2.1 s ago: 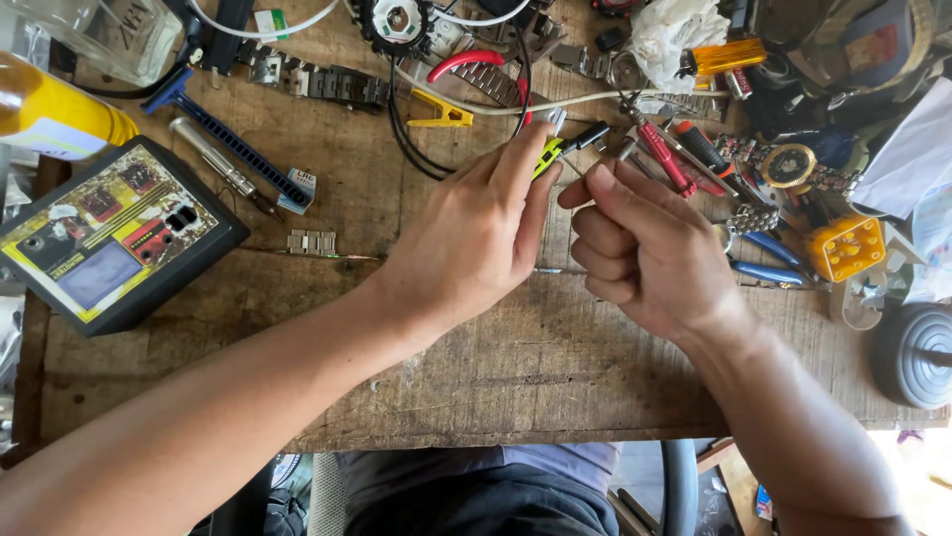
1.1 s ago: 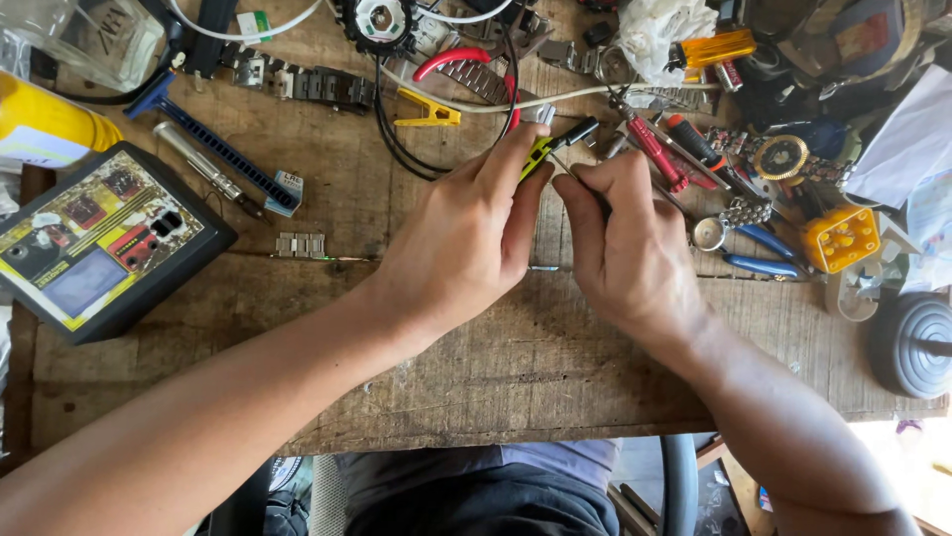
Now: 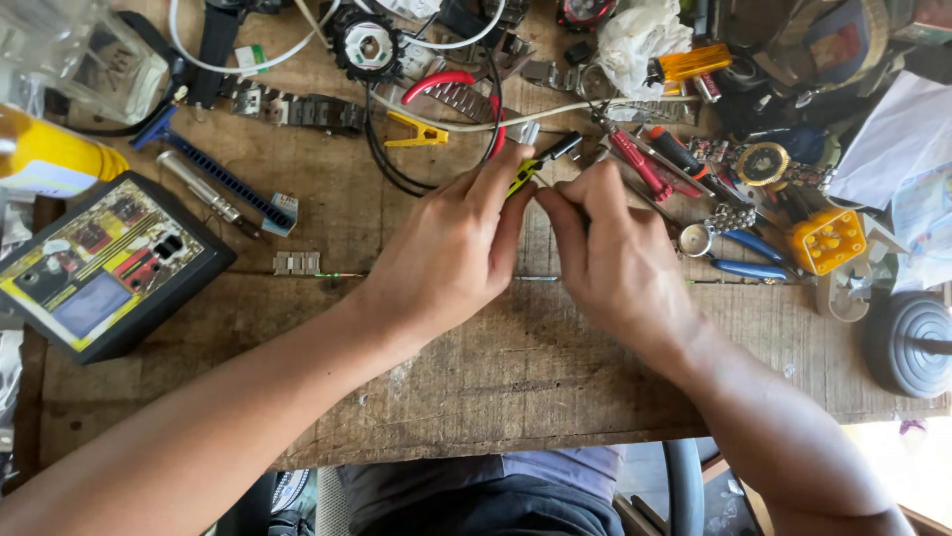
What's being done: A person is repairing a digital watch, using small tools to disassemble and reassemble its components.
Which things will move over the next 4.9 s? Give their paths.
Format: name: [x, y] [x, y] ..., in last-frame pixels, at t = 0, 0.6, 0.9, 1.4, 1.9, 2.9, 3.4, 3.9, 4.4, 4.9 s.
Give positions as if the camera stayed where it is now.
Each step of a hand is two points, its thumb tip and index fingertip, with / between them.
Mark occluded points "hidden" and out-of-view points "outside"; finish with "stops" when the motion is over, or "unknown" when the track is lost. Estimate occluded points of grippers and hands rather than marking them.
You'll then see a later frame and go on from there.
black and neon-green digital watch case: [521, 179] [521, 178] [531, 181] [525, 182] [531, 177] [537, 174] [546, 160] [540, 168] [536, 162] [511, 148]
small black precision screwdriver: [570, 204] [571, 205] [584, 205] [570, 205] [578, 196] [596, 176] [599, 174] [591, 203] [587, 204] [611, 199]
left hand: [526, 201]/[532, 154] [523, 200]/[536, 147] [530, 203]/[551, 151] [526, 205]/[544, 154] [526, 201]/[552, 146] [540, 210]/[552, 141] [542, 203]/[549, 136] [530, 177]/[543, 159] [533, 176]/[546, 146] [508, 168]/[522, 138]
right hand: [549, 205]/[573, 209] [545, 203]/[568, 206] [561, 193]/[588, 223] [546, 205]/[572, 212] [558, 189]/[570, 222] [567, 173]/[554, 185] [572, 170]/[575, 180] [541, 198]/[542, 194] [543, 192]/[546, 185] [585, 194]/[583, 151]

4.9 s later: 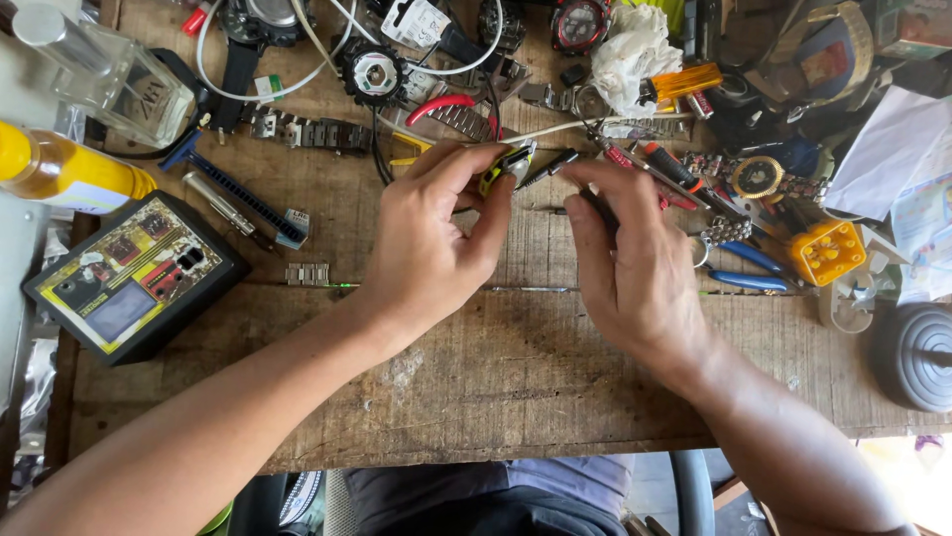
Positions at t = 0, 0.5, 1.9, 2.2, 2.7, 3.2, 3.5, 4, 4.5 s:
small black precision screwdriver: [602, 213] [581, 222] [582, 223] [587, 225] [575, 226] [554, 217] [599, 199] [579, 213] [579, 214]
left hand: [505, 185]/[517, 157] [508, 196]/[511, 152] [512, 199]/[512, 154] [513, 202]/[516, 158] [516, 202]/[518, 155] [522, 200]/[524, 152] [510, 184]/[512, 142] [517, 188]/[519, 145] [516, 190]/[521, 148]
right hand: [578, 209]/[576, 169] [561, 223]/[574, 195] [561, 220]/[571, 202] [569, 214]/[575, 209] [549, 226]/[569, 213] [564, 199]/[540, 252] [586, 201]/[589, 190] [558, 216]/[576, 205] [556, 215]/[573, 207]

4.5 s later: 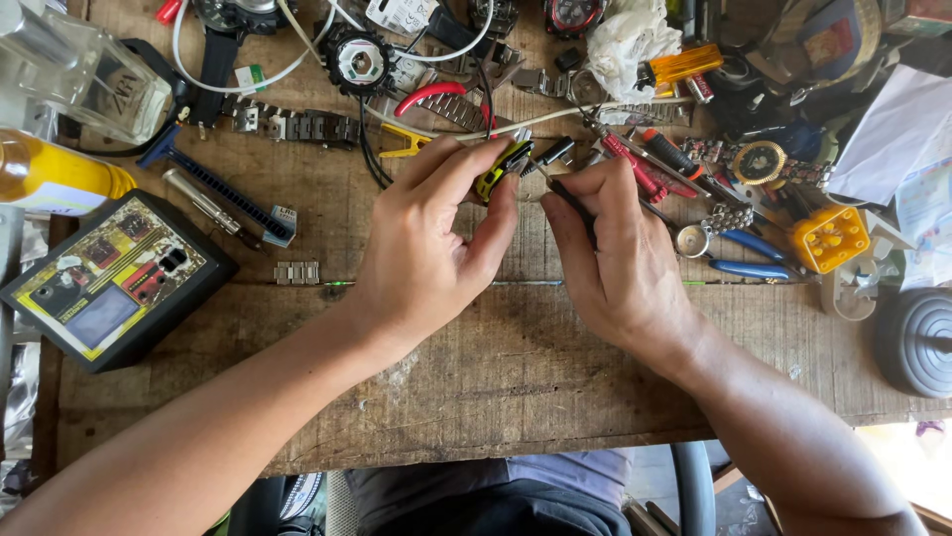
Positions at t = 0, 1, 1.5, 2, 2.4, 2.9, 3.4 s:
black and neon-green digital watch case: [503, 168] [515, 176] [517, 177] [531, 191] [535, 204] [529, 219] [701, 99]
small black precision screwdriver: [576, 207] [585, 208] [603, 199] [601, 200] [597, 204] [590, 206] [763, 96]
left hand: [510, 184]/[514, 139] [516, 196]/[527, 148] [523, 194]/[539, 147] [533, 213]/[545, 167] [534, 208]/[542, 200] [525, 214]/[537, 205] [438, 104]/[430, 116]
right hand: [552, 208]/[569, 199] [559, 201]/[576, 219] [578, 192]/[582, 176] [547, 201]/[545, 197] [542, 213]/[540, 208] [543, 214]/[535, 197] [725, 89]/[722, 103]

